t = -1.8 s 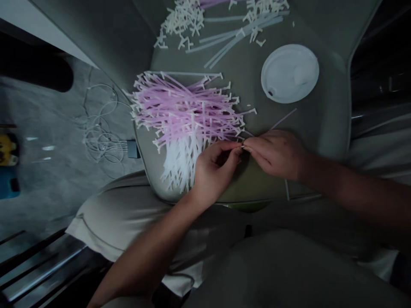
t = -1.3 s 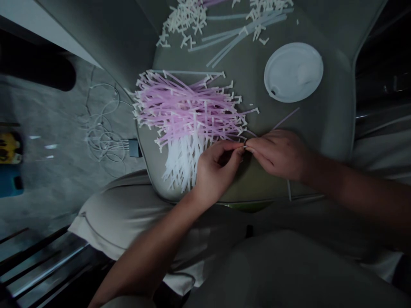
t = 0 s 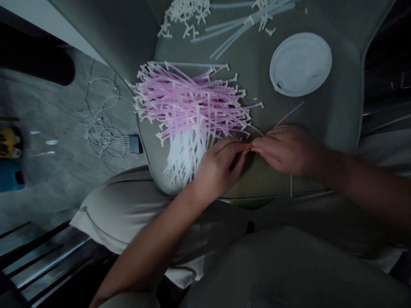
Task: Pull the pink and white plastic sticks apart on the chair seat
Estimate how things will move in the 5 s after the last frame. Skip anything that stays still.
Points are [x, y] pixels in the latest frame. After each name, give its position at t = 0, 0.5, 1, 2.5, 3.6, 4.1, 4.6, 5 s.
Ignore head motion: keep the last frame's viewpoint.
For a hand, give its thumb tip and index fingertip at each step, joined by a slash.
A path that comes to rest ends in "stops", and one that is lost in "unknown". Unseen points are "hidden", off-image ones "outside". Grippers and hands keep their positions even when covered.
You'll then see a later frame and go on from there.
left hand: [246, 153]/[253, 149] [251, 149]/[255, 143] [249, 146]/[250, 142] [249, 141]/[248, 148] stops
right hand: [255, 148]/[256, 152] [254, 147]/[251, 147] [255, 144]/[249, 143] [256, 145]/[256, 150] [257, 146]/[258, 152] [255, 145]/[253, 149] [256, 145]/[257, 152] [257, 146]/[258, 152]

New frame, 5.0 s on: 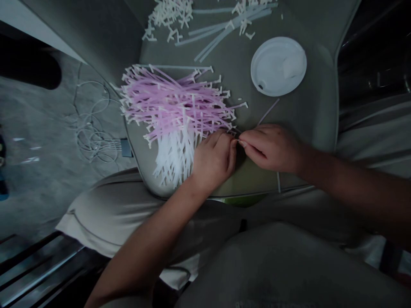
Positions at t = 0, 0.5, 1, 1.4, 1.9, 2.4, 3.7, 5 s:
pink plastic stick with white tip: [258, 124] [259, 124] [256, 126] [259, 123] [260, 121] [256, 138] [267, 164] [272, 152]
translucent white plastic stick: [278, 174] [278, 174] [278, 174] [278, 174] [278, 174] [278, 174] [285, 194] [289, 197]
left hand: [235, 142]/[232, 149] [238, 143]/[234, 148] [240, 145]/[235, 151] [234, 140]/[232, 150] [235, 142]/[235, 146] [241, 151]/[246, 142] [242, 175]/[241, 169] [243, 171]/[241, 170]
right hand: [243, 144]/[245, 150] [242, 144]/[245, 151] [243, 148]/[245, 153] [243, 144]/[239, 145] [244, 143]/[236, 140] [267, 114]/[261, 130] [282, 168]/[272, 150] outside/[284, 10]

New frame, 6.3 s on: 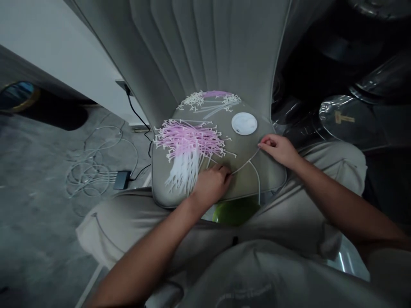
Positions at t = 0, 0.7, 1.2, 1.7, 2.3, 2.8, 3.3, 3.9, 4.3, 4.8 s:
pink plastic stick with white tip: [247, 162] [243, 171] [246, 161] [248, 158] stops
left hand: [230, 176]/[227, 176] [227, 175]/[228, 173] [228, 171]/[228, 166] [229, 168]/[227, 175] stops
right hand: [258, 145]/[261, 146] [242, 165]/[238, 160] [233, 169]/[232, 169] [235, 169]/[233, 171] [234, 169]/[234, 173] [234, 170]/[234, 173] [235, 168]/[236, 174] stops

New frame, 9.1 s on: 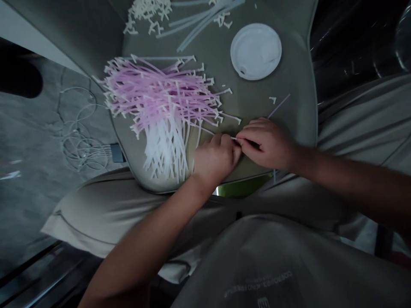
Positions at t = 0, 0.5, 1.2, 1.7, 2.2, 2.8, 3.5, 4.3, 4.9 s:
pink plastic stick with white tip: [264, 121] [263, 122] [265, 122] [266, 121] [265, 124] [259, 129] [247, 139] [259, 130] [259, 130]
left hand: [232, 142]/[227, 146] [233, 142]/[226, 146] [234, 143]/[228, 147] [231, 142]/[226, 148] [231, 143]/[227, 149] [237, 149]/[230, 150] [230, 166]/[221, 161] [98, 228]/[59, 217] [81, 194]/[87, 185]
right hand: [239, 141]/[242, 150] [240, 141]/[244, 151] [240, 142]/[244, 152] [240, 142]/[239, 146] [245, 133]/[238, 136] [251, 129]/[238, 128] [279, 125]/[279, 77] [397, 132]/outside [399, 97]/outside

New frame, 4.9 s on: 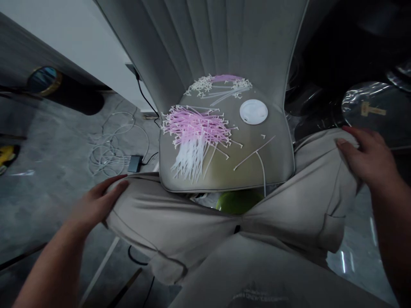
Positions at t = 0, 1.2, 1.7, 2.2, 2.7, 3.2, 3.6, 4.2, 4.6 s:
pink plastic stick with white tip: [255, 151] [255, 151] [255, 151] [255, 151] [255, 151] [255, 151] [254, 155] [259, 152] [252, 144]
right hand: [339, 142]/[344, 127] [348, 121]/[337, 121] [348, 161]/[355, 142] unknown

